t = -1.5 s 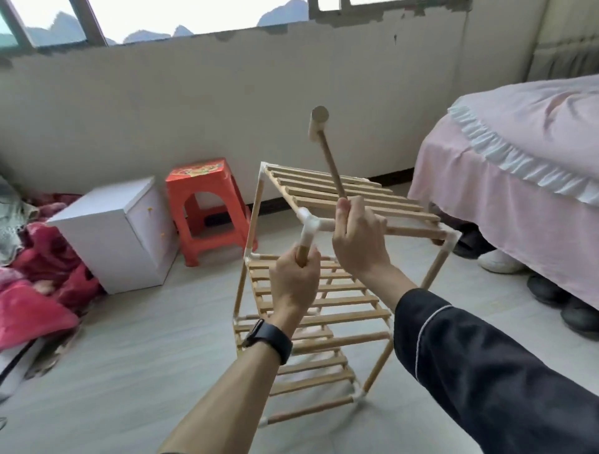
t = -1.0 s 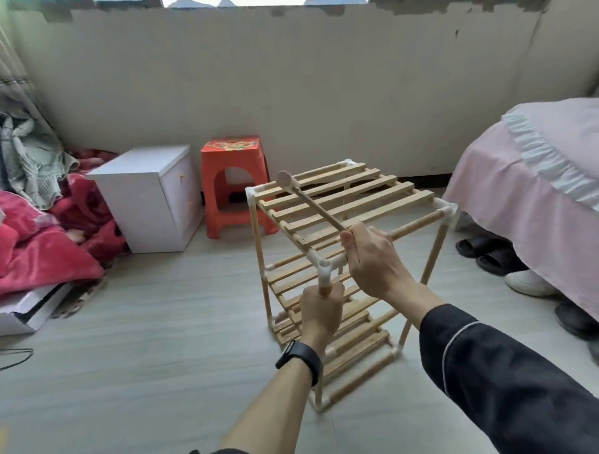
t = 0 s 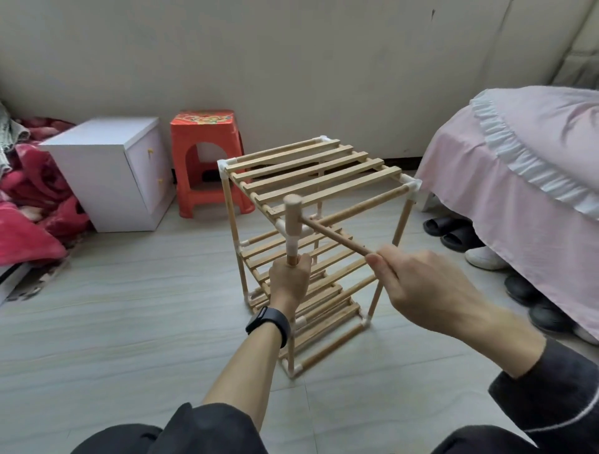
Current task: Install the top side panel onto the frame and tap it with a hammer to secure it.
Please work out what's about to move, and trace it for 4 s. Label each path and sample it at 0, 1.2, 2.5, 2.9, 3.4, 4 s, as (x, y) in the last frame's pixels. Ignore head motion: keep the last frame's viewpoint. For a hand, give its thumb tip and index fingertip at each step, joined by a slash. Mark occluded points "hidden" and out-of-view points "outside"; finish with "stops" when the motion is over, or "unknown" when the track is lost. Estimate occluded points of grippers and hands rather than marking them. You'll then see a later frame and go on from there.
small wooden mallet: (329, 234) (360, 300) (362, 330) (365, 282) (362, 257) (374, 255)
left hand: (305, 260)/(303, 273) (288, 291)/(263, 288) (323, 324)/(330, 328) (333, 259)/(346, 271) (326, 219)/(340, 236) (352, 213)/(355, 227)
right hand: (371, 251)/(381, 273) (382, 313)/(383, 332) (379, 335)/(386, 350) (399, 293)/(409, 307) (394, 272)/(406, 288) (402, 267)/(406, 285)

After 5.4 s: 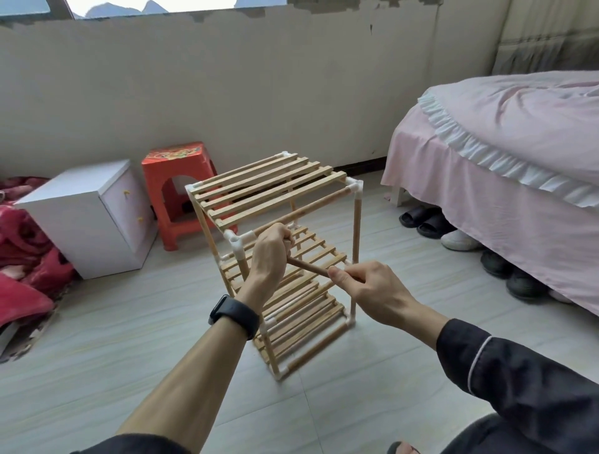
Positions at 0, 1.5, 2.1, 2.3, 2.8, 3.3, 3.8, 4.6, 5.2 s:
wooden slatted shelf rack: (283, 255) (265, 261) (263, 262) (263, 262) (265, 270) (268, 286) (273, 265) (272, 269) (271, 272)
small wooden mallet: (311, 268) (359, 179) (362, 190) (354, 210) (349, 198) (345, 188) (361, 173) (376, 145) (359, 169)
left hand: (285, 233)/(291, 243) (305, 229)/(302, 217) (297, 234)/(298, 223) (305, 236)/(302, 225) (276, 231)/(272, 256) (247, 228)/(239, 253) (335, 208)/(315, 182) (334, 214)/(317, 189) (337, 223)/(327, 203)
right hand: (329, 264)/(345, 300) (383, 203)/(381, 211) (384, 218)/(384, 225) (378, 225)/(382, 239) (368, 216)/(369, 230) (365, 204)/(364, 219) (381, 181)/(378, 194) (388, 171)/(384, 182) (377, 182)/(375, 197)

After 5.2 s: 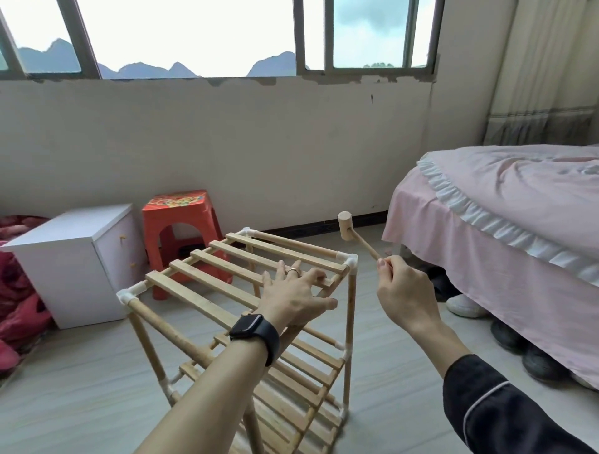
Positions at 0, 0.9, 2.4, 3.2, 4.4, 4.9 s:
wooden slatted shelf rack: (262, 346) (264, 364) (267, 371) (265, 367) (282, 337) (281, 340)
small wooden mallet: (363, 243) (320, 244) (226, 242) (99, 280) (296, 338) (309, 318)
left hand: (338, 300)/(328, 275) (306, 274)/(290, 258) (200, 281)/(183, 269) (154, 314)/(148, 315) (244, 302)/(254, 320) (241, 307)/(250, 324)
right hand: (382, 259)/(380, 274) (346, 254)/(343, 268) (274, 239)/(277, 258) (181, 265)/(194, 280) (340, 350)/(342, 375) (349, 328)/(348, 351)

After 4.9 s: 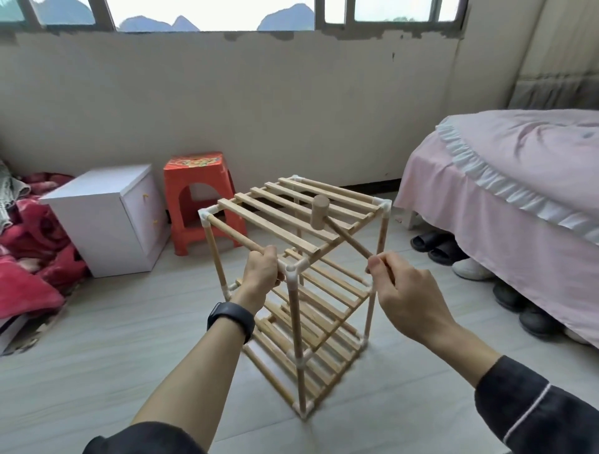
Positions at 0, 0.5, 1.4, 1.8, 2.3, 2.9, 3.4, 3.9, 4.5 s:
small wooden mallet: (345, 235) (402, 207) (416, 258) (426, 344) (431, 380) (430, 389) (433, 400) (435, 412) (435, 412)
left hand: (271, 247)/(279, 262) (244, 237)/(250, 253) (363, 288)/(367, 263) (372, 373)/(377, 350) (367, 412)/(369, 392) (363, 420)/(363, 411) (354, 378)/(354, 369) (268, 327)/(271, 330) (241, 257)/(246, 238)
right hand: (371, 257)/(369, 277) (413, 226)/(406, 240) (431, 274)/(430, 286) (440, 359)/(441, 371) (440, 406)/(442, 411) (440, 428)/(444, 421) (398, 352)/(403, 341) (313, 287)/(322, 276) (257, 305)/(259, 302)

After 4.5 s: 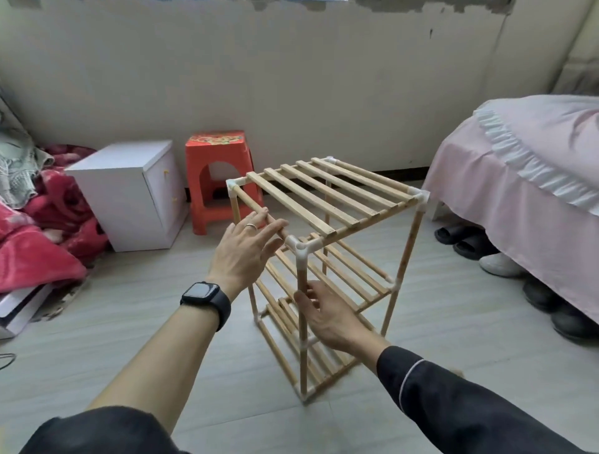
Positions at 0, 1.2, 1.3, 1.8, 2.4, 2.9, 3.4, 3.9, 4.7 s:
wooden slatted shelf rack: (323, 267) (333, 270) (339, 271) (350, 272) (355, 266) (336, 269) (330, 279) (329, 306) (333, 307)
left hand: (280, 239)/(284, 219) (272, 231)/(242, 204) (272, 243)/(240, 229) (295, 235)/(280, 230) (301, 237)/(302, 259) (279, 235)/(285, 263) (275, 248)/(279, 252) (273, 270)/(280, 271) (263, 338)/(275, 348)
right hand: (296, 290)/(295, 287) (412, 221)/(400, 239) (424, 215)/(409, 235) (449, 204)/(431, 231) (437, 246)/(424, 257) (414, 252)/(406, 263) (402, 242)/(397, 253) (386, 260)/(382, 261) (415, 344)/(416, 353)

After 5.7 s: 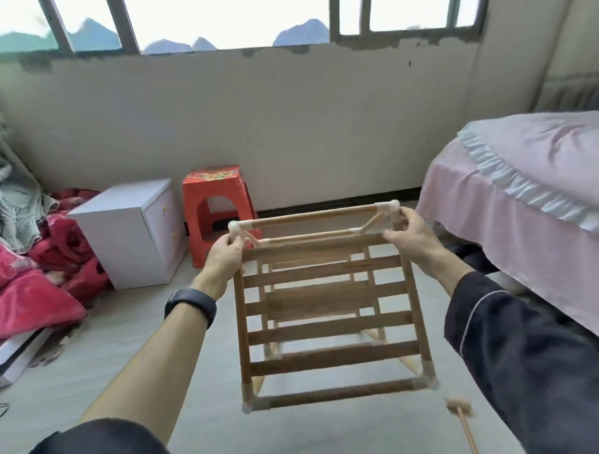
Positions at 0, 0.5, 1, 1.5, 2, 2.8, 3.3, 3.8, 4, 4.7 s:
wooden slatted shelf rack: (328, 300) (319, 282) (321, 265) (324, 276) (320, 247) outside outside hidden hidden hidden
left hand: (239, 229)/(249, 237) (241, 215)/(243, 209) (248, 267)/(253, 277) (259, 244)/(259, 246) (268, 212)/(264, 220) outside outside unknown
right hand: (383, 232)/(388, 213) (392, 280)/(394, 287) (384, 243)/(390, 246) (392, 233)/(391, 230) (374, 223)/(365, 205) outside unknown

